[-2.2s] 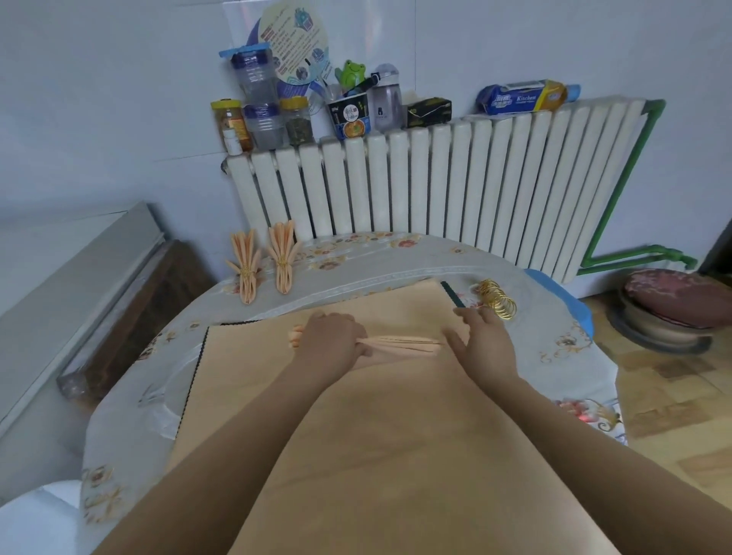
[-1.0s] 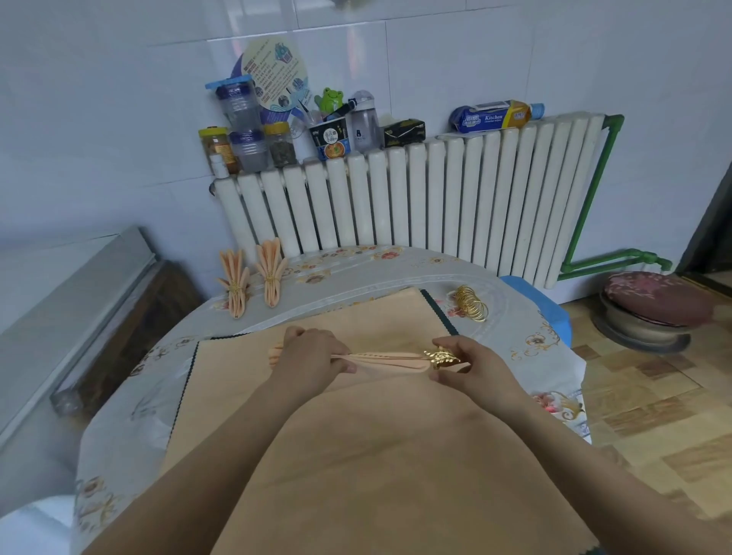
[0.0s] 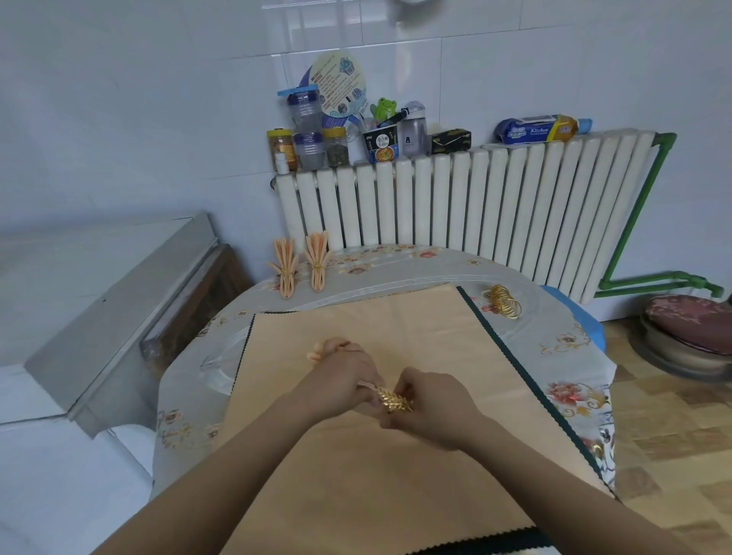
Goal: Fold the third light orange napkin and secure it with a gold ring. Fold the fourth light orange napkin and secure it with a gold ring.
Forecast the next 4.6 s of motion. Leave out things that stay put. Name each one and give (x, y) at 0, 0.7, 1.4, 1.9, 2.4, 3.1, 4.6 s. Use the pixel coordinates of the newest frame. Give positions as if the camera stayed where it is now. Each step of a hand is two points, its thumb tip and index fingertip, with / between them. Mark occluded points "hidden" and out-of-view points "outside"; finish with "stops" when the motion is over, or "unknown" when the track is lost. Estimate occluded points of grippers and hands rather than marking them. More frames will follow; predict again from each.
light orange napkin: (375, 391) (376, 424) (362, 278) (348, 259) (344, 256) stops
gold leaf napkin ring: (393, 399) (378, 427) (362, 281) (349, 261) stops
light orange napkin: (383, 441) (383, 441) (383, 441) (383, 441) (383, 441) (383, 441) (379, 422)
left hand: (383, 395)/(387, 389) (362, 405)/(366, 414) (349, 272)/(355, 277) (345, 260)/(345, 258) (342, 258)/(339, 262) (341, 355)/(335, 352) (321, 388)/(310, 389)
right hand: (377, 419)/(396, 391) (376, 405)/(380, 410) (368, 273)/(367, 277) (354, 255)/(353, 257) (362, 257)/(359, 262) (377, 336)/(372, 332) (409, 370)/(419, 368)

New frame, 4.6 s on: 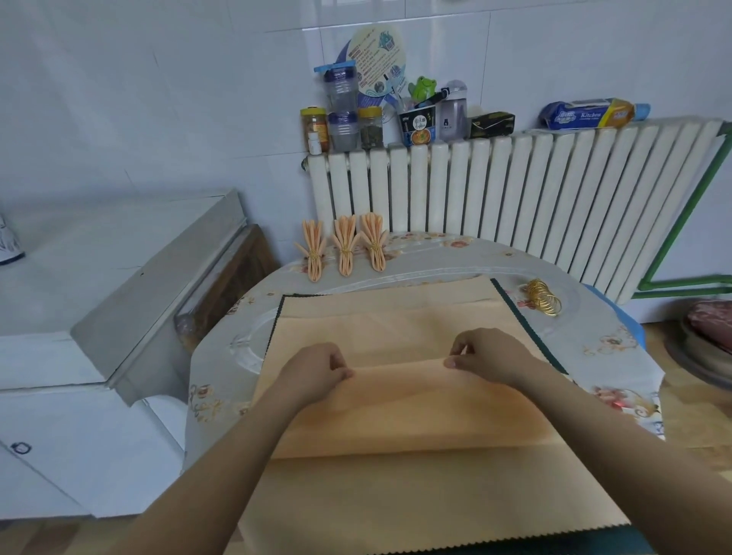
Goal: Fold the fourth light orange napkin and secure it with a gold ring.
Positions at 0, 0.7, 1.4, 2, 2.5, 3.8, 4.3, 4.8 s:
light orange napkin: (406, 410) (400, 406) (400, 416) (411, 399) (439, 373) (438, 373) (433, 378) (431, 401)
left hand: (353, 372)/(342, 372) (337, 319)/(339, 324) (336, 314)/(332, 309) (301, 316)/(302, 317) (373, 360)/(371, 363) (386, 345)/(387, 324) (393, 332)/(390, 312) (395, 330)/(391, 311)
right hand: (444, 360)/(453, 359) (422, 317)/(422, 318) (413, 306)/(405, 299) (362, 341)/(357, 338) (372, 352)/(375, 371) (383, 395)/(388, 393) (392, 379)/(390, 375) (457, 303)/(465, 301)

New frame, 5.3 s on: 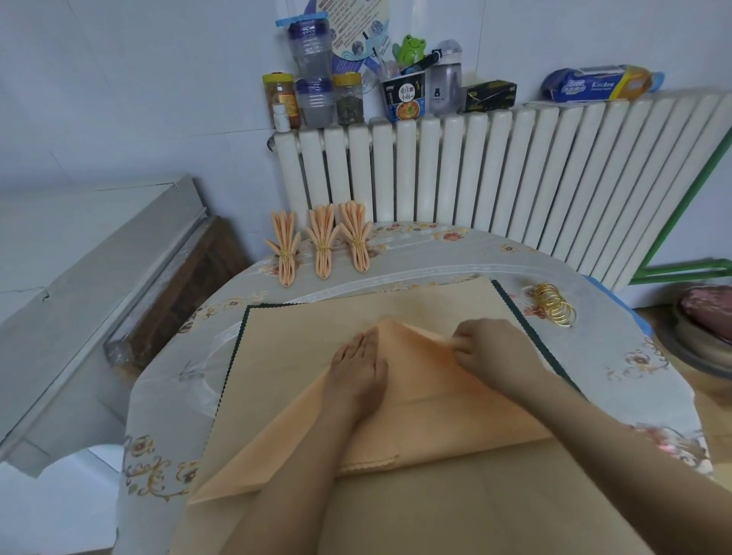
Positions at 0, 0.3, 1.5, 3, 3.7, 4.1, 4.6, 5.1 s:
light orange napkin: (406, 400) (398, 401) (389, 401) (415, 391) (407, 389) (407, 402) (398, 401) (386, 407)
left hand: (380, 353)/(373, 323) (389, 350)/(372, 322) (378, 409)/(374, 404) (370, 350)/(369, 323) (388, 438)/(404, 427) (423, 464)/(412, 451) (413, 454)/(406, 447) (393, 466)/(381, 463)
right hand: (462, 338)/(454, 337) (411, 412)/(415, 413) (384, 460)/(399, 466) (391, 445)/(406, 445) (397, 450)/(400, 447) (456, 475)/(453, 465) (497, 441)/(491, 432) (411, 341)/(408, 336)

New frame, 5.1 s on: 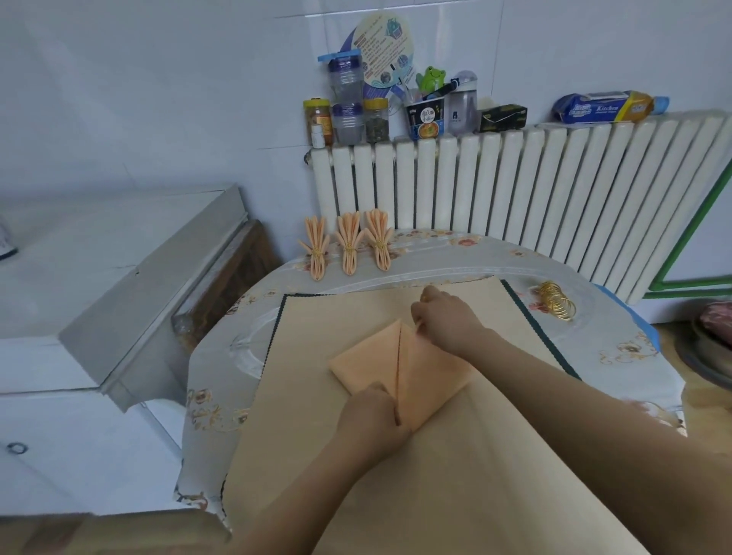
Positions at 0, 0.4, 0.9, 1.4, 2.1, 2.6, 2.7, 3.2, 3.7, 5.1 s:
light orange napkin: (400, 372) (397, 376) (395, 377) (398, 370) (388, 400) (396, 397) (400, 397) (399, 395) (398, 398) (391, 405)
left hand: (405, 416)/(395, 416) (399, 415)/(407, 389) (386, 399)/(408, 397) (382, 406)/(399, 395) (436, 430)/(426, 412) (369, 422)/(381, 420) (367, 434)/(380, 420) (371, 398)/(365, 408) (372, 390)/(380, 359) (400, 407)/(411, 406)
right hand: (423, 320)/(420, 317) (403, 326)/(405, 317) (404, 328)/(412, 325) (384, 432)/(386, 428) (455, 453)/(448, 443) (449, 431)/(450, 433) (448, 426)/(448, 429) (448, 430)/(442, 428) (428, 416)/(429, 412) (444, 448)/(439, 447)

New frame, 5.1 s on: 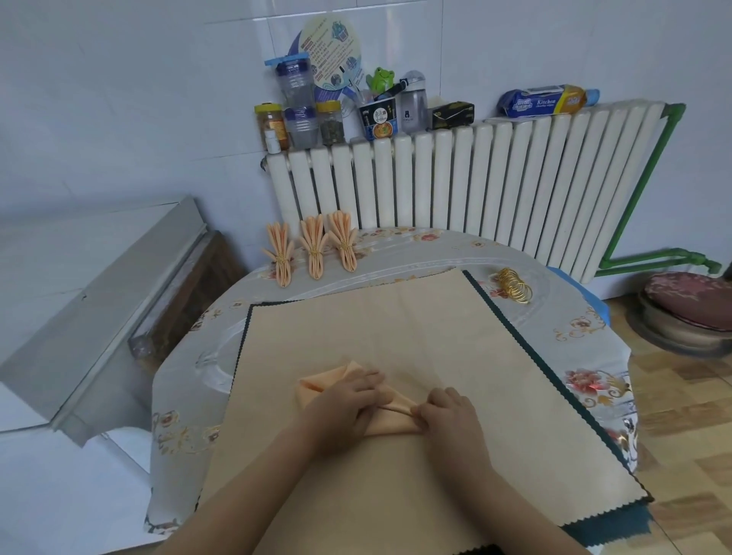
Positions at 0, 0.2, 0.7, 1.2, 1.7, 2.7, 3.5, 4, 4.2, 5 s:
light orange napkin: (366, 403) (362, 405) (373, 410) (374, 411) (358, 379) (347, 417) (360, 390) (393, 317) (406, 305) (418, 305)
gold leaf napkin ring: hidden hidden hidden hidden hidden hidden hidden hidden (522, 292) (502, 304)
left hand: (375, 404)/(387, 402) (375, 407)/(384, 400) (378, 408)/(383, 394) (378, 408)/(381, 389) (364, 370)/(368, 368) (337, 422)/(315, 386) (352, 396)/(342, 398) (399, 318)/(389, 316) (410, 306)/(400, 306) (418, 309)/(411, 314)
right hand: (421, 439)/(416, 438) (431, 436)/(423, 443) (409, 407)/(409, 393) (410, 407)/(415, 394) (415, 401)/(410, 390) (391, 406)/(388, 404) (394, 394)/(401, 399) (469, 308)/(471, 298) (508, 298)/(537, 285) (492, 320)/(498, 304)

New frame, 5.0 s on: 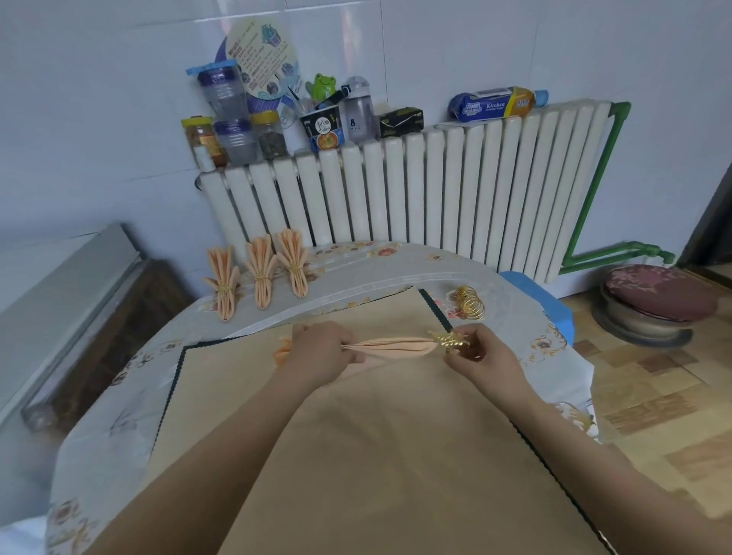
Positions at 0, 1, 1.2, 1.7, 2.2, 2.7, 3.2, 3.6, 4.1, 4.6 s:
light orange napkin: (360, 347) (331, 414) (341, 423) (344, 417) (332, 300) (325, 261) (324, 255) stops
gold leaf napkin ring: (452, 341) (357, 425) (344, 420) (345, 419) (333, 303) (325, 263) stops
left hand: (364, 347)/(357, 353) (348, 417)/(357, 416) (333, 404)/(343, 386) (332, 391)/(331, 401) (312, 299)/(319, 300) (304, 248)/(303, 258) (303, 248)/(311, 258) (308, 287)/(311, 294) (307, 472)/(301, 463) outside
right hand: (445, 356)/(450, 338) (338, 443)/(355, 419) (334, 423)/(357, 424) (342, 399)/(353, 406) (343, 297)/(341, 301) (332, 252)/(332, 259) (336, 250)/(338, 253) (321, 274)/(323, 272) (350, 452)/(349, 433) outside

